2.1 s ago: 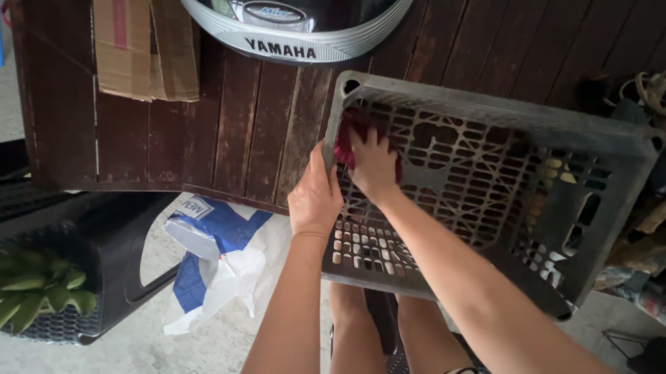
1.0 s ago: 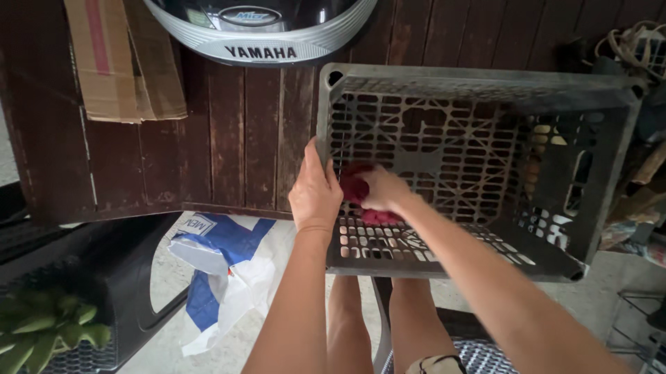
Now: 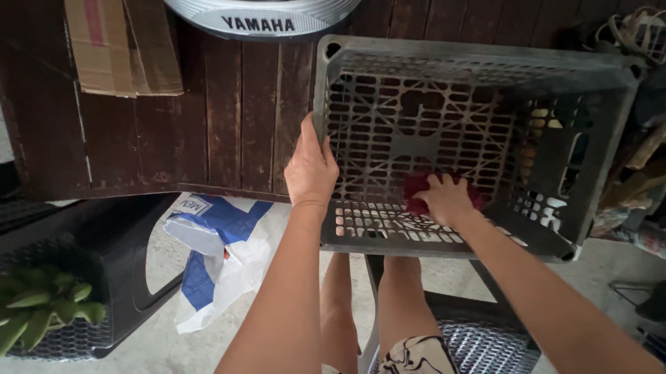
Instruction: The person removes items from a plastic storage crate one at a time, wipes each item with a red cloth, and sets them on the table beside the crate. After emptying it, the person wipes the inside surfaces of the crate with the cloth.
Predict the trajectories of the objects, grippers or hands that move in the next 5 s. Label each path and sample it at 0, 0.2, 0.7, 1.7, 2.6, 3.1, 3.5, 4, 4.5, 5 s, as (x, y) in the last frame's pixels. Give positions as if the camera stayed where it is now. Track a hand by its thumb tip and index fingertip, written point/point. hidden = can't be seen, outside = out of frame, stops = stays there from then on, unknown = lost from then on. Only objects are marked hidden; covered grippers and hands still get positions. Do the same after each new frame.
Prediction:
gray plastic crate: (463, 149) (463, 150) (460, 158) (462, 159) (460, 160) (466, 155) (463, 157) (455, 153) stops
red cloth: (432, 193) (397, 202) (462, 237) (460, 187) (416, 165) (407, 127) (345, 159) (490, 122) (450, 140) (456, 155)
right hand: (428, 213)/(411, 196) (387, 204)/(397, 181) (459, 266)/(463, 235) (470, 201)/(468, 176) (413, 178)/(417, 158) (395, 139)/(420, 120) (355, 164)/(356, 135) (482, 113)/(522, 97) (447, 138)/(460, 111) (448, 170)/(476, 144)

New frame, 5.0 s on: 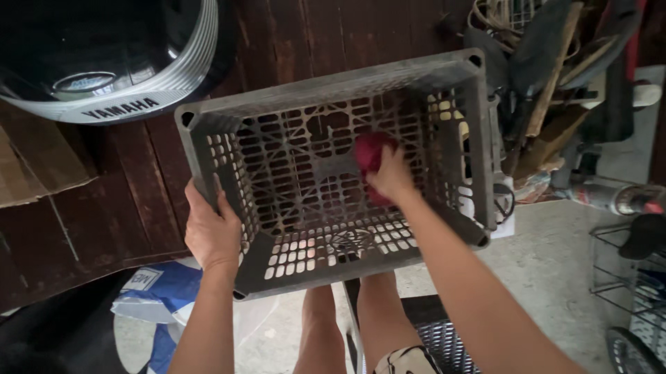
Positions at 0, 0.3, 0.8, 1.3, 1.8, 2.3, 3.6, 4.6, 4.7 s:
red cloth: (374, 161) (385, 138) (388, 152) (371, 208) (473, 161) (421, 127) (334, 135) (268, 160) (273, 174)
left hand: (222, 193)/(197, 177) (227, 193)/(174, 168) (398, 285)/(364, 246) (403, 279)/(372, 248) (404, 276)/(374, 251) (402, 278)/(373, 250) (200, 189)/(191, 172) (199, 194)/(196, 177) (193, 191)/(186, 173)
right hand: (370, 176)/(388, 145) (383, 154)/(401, 121) (388, 178)/(403, 145) (373, 213)/(372, 187) (468, 188)/(496, 145) (441, 142)/(434, 113) (325, 154)/(345, 127) (255, 178)/(245, 150) (257, 185)/(248, 168)

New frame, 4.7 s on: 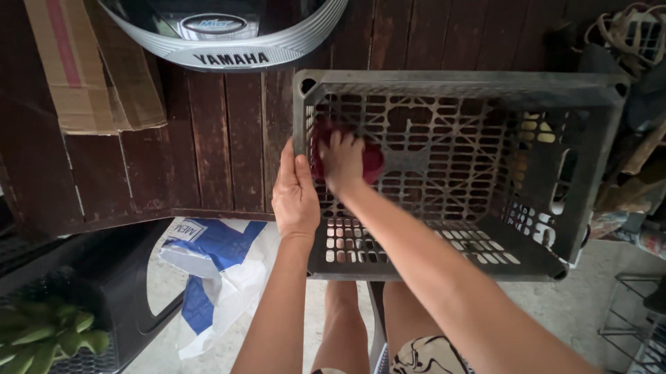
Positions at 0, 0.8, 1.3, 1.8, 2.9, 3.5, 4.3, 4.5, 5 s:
gray plastic crate: (447, 177) (455, 171) (447, 175) (472, 189) (472, 189) (484, 194) (479, 205) (478, 207) (471, 203)
red cloth: (349, 153) (355, 181) (462, 203) (577, 263) (652, 229) (540, 293) (516, 251) (516, 254) (492, 267)
left hand: (301, 154)/(291, 134) (305, 149)/(296, 129) (315, 150)/(301, 133) (370, 161)/(321, 139) (594, 249)/(567, 237) (521, 260)/(517, 247) (537, 270)/(504, 259) (539, 272)/(504, 261) (517, 264)/(499, 257)
right hand: (330, 161)/(325, 141) (344, 201)/(333, 180) (462, 230)/(469, 195) (565, 289)/(595, 249) (665, 238)/outside (526, 301)/(568, 279) (495, 260)/(542, 241) (496, 264)/(544, 246) (484, 280)/(511, 258)

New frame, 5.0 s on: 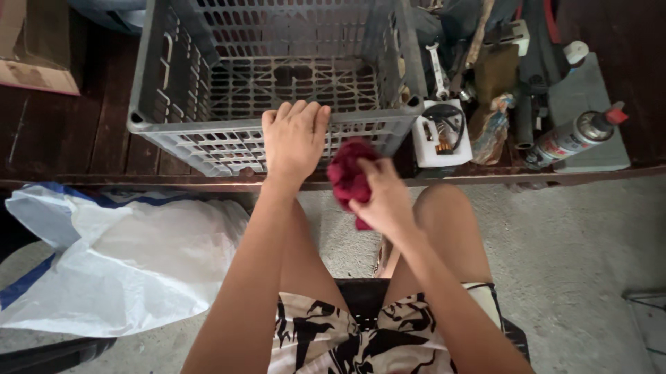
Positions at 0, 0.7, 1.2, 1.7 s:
gray plastic crate: (283, 75) (286, 74) (281, 85) (279, 91)
red cloth: (352, 176) (333, 171) (351, 166) (363, 168)
right hand: (352, 199)/(364, 158) (327, 194)/(348, 149) (350, 182)/(362, 138) (359, 186)/(372, 140)

